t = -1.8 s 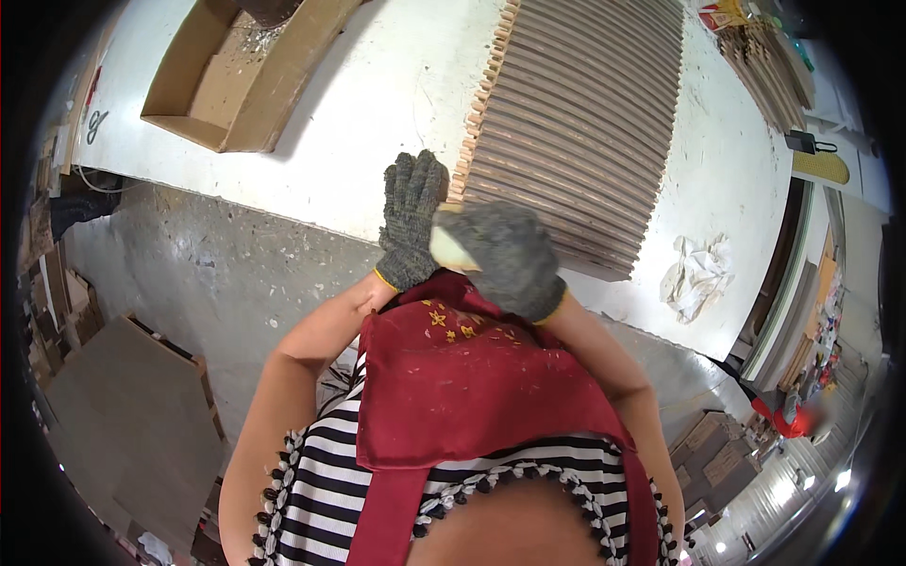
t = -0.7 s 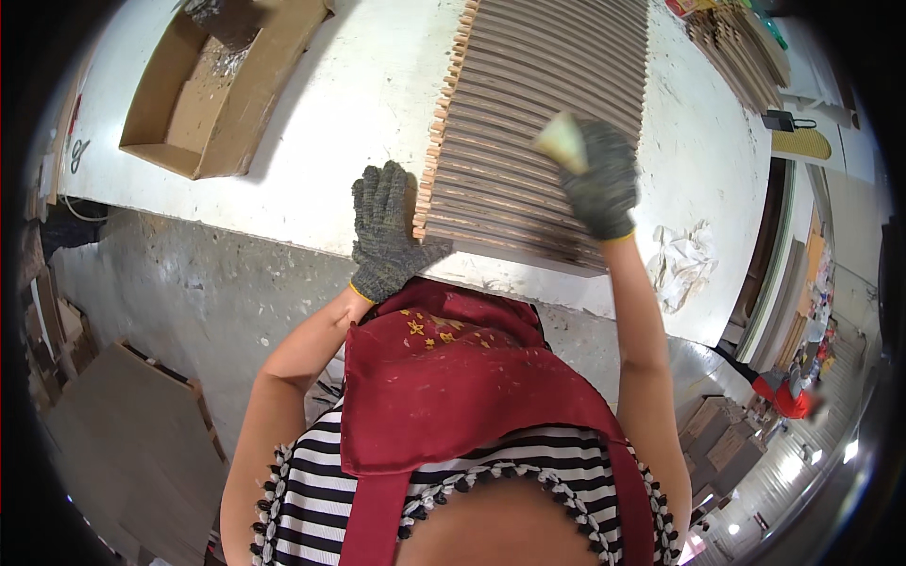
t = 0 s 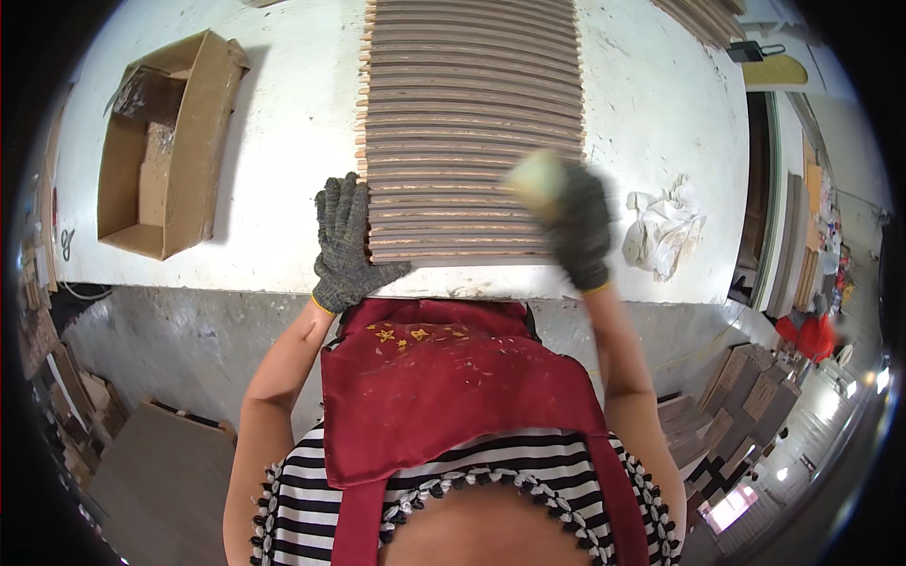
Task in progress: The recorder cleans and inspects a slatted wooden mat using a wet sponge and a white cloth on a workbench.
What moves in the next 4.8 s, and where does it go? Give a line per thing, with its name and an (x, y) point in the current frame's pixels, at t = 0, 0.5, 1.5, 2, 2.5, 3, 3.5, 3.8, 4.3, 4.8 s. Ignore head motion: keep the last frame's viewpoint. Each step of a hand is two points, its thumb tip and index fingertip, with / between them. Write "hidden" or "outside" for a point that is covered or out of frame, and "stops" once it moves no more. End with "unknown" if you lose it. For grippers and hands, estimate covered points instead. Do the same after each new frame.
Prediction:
yellow sponge: (535, 181) (575, 193) (472, 66) (386, 103) (410, 74) (510, 68) (580, 87) (575, 104) (590, 132) (619, 146)
right hand: (530, 206)/(550, 168) (563, 210)/(590, 181) (468, 83)/(465, 51) (397, 116)/(364, 104) (413, 87)/(404, 58) (512, 84)/(513, 50) (566, 103)/(579, 67) (564, 121)/(567, 92) (579, 149)/(580, 122) (606, 162)/(608, 139)

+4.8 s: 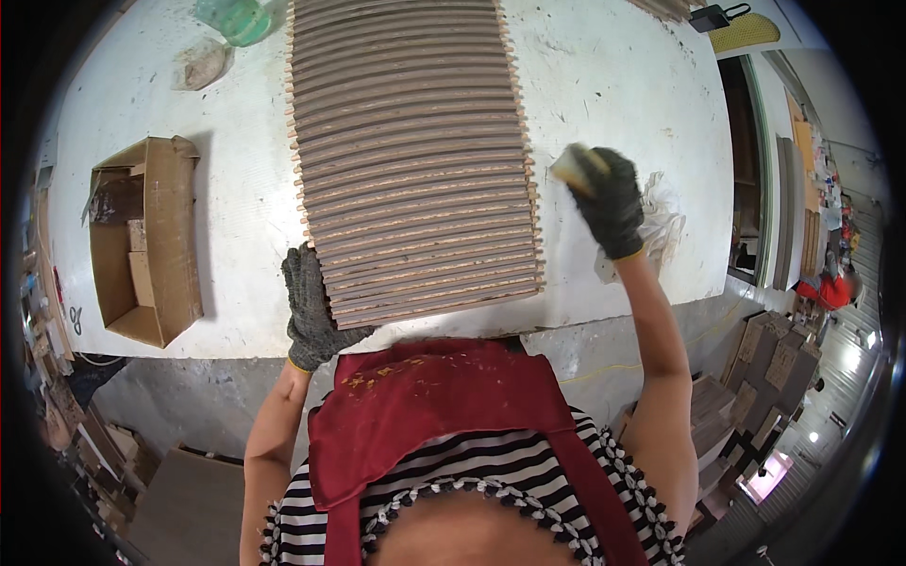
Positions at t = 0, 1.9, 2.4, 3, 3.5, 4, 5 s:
yellow sponge: (575, 168) (292, 99) (366, 34) (495, 0) (536, 21) (554, 51) outside
left hand: (378, 313)/(326, 254) (382, 324)/(325, 256) (379, 320)/(322, 254) (379, 320)/(321, 255) (378, 320)/(318, 256) (378, 323)/(319, 253) (298, 109)/(289, 83)
right hand: (564, 188)/(560, 164) (303, 117)/(278, 97) (376, 49)/(364, 25) (483, 15)/outside (520, 31)/(523, 1) (541, 63)/(547, 31) (444, 4)/outside

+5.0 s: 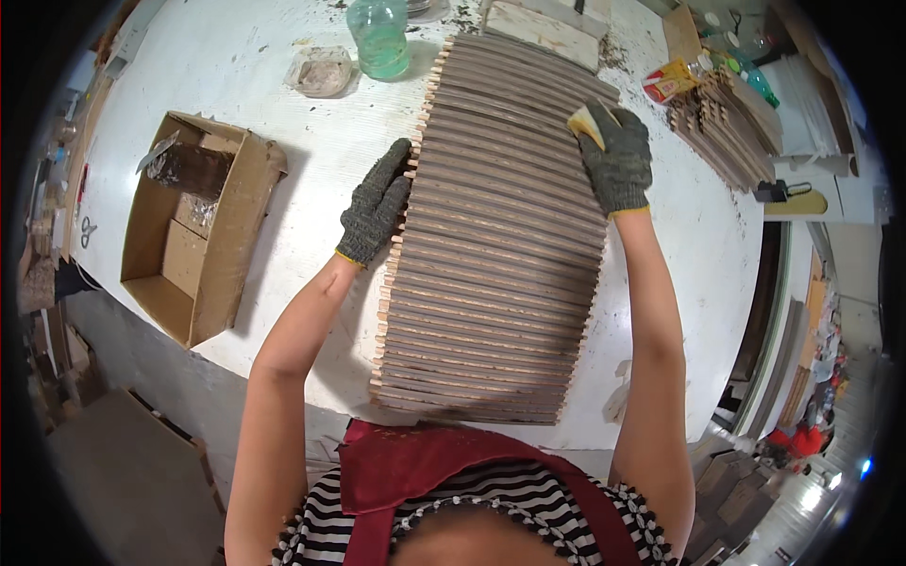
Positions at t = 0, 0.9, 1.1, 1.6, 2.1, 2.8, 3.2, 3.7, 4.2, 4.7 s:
yellow sponge: (586, 125) (460, 65) (422, 144) (483, 122) (473, 95) (434, 84) (649, 160) (500, 93) (506, 164) (616, 168)
left hand: (404, 178)/(403, 144) (399, 171)/(386, 135) (394, 174)/(381, 136) (392, 175)/(384, 139) (432, 114)/(437, 86) (428, 105)/(411, 72) (424, 104)/(412, 70) (438, 100)/(445, 80) stops
right hand: (575, 138)/(581, 107) (453, 89)/(451, 52) (429, 151)/(413, 118) (499, 138)/(491, 103) (476, 112)/(486, 73) (437, 99)/(441, 65) (638, 164)/(649, 138) (504, 107)/(507, 96) (515, 182)/(522, 147) (605, 188)/(618, 161)

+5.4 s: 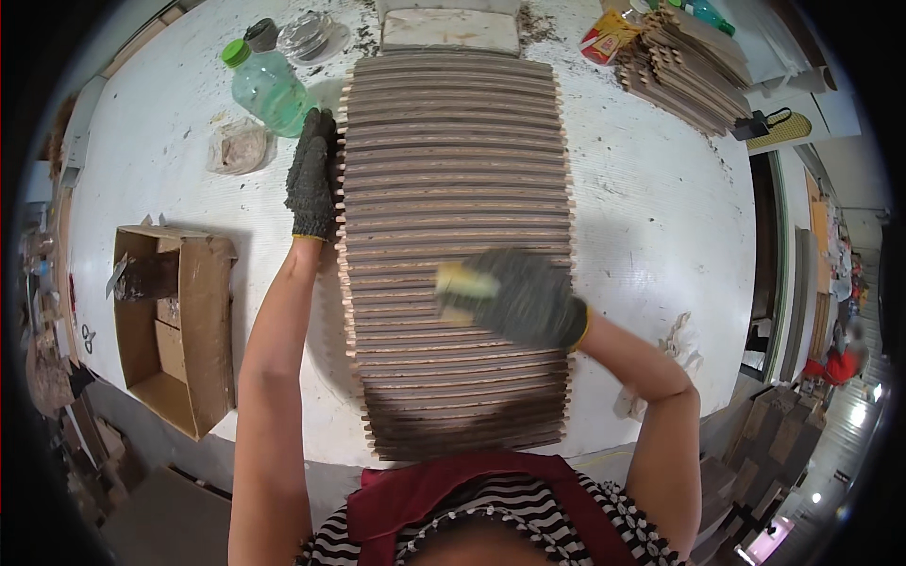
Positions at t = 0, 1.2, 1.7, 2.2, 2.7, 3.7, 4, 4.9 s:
yellow sponge: (464, 290) (404, 71) (375, 64) (362, 73) (383, 61) (620, 71) (587, 70) (361, 58)
left hand: (320, 139)/(321, 113) (344, 143)/(331, 114) (348, 143)/(338, 113) (351, 142)/(339, 110) (350, 142)/(340, 111) (338, 100)/(338, 82) (352, 90)/(357, 70) (363, 80)/(365, 67)
right hand: (484, 287)/(466, 255) (408, 87)/(396, 61) (372, 80)/(363, 54) (368, 80)/(360, 50) (382, 69)/(379, 44) (634, 67)/(632, 60) (604, 69)/(595, 60) (362, 62)/(368, 35)

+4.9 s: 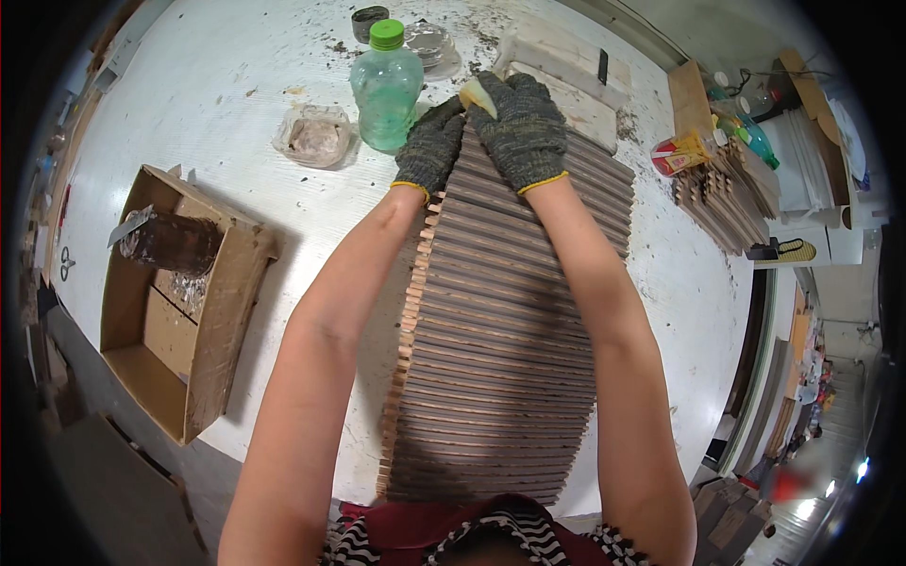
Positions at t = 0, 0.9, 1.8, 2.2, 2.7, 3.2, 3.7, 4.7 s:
yellow sponge: (477, 98) (524, 100) (636, 177) (610, 150) (476, 86) (517, 117) (585, 139) (479, 142)
left hand: (459, 116)/(460, 102) (459, 115)/(461, 101) (452, 117)/(453, 100) (457, 117)/(459, 99) (456, 115)/(459, 100) (454, 119)/(457, 101) (456, 118)/(457, 100) (439, 121)/(449, 101)
right hand: (479, 102)/(491, 76) (521, 110)/(533, 93) (641, 170)/(653, 164) (608, 150)/(625, 142) (467, 84)/(493, 75) (518, 130)/(523, 112) (582, 138)/(603, 118) (489, 159)/(496, 137)

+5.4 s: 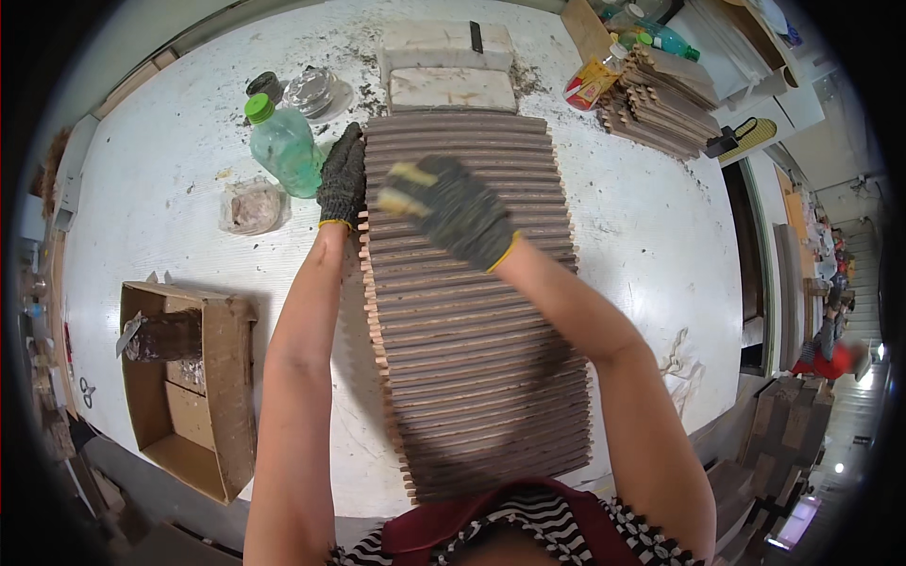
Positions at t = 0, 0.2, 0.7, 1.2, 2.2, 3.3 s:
yellow sponge: (402, 194) (579, 145) (549, 163) (542, 196) (431, 177) (409, 140)
right hand: (424, 206)/(413, 175) (568, 152)/(568, 128) (548, 177)/(541, 158) (542, 220)/(535, 196) (449, 192)/(426, 166) (410, 153)/(396, 125)

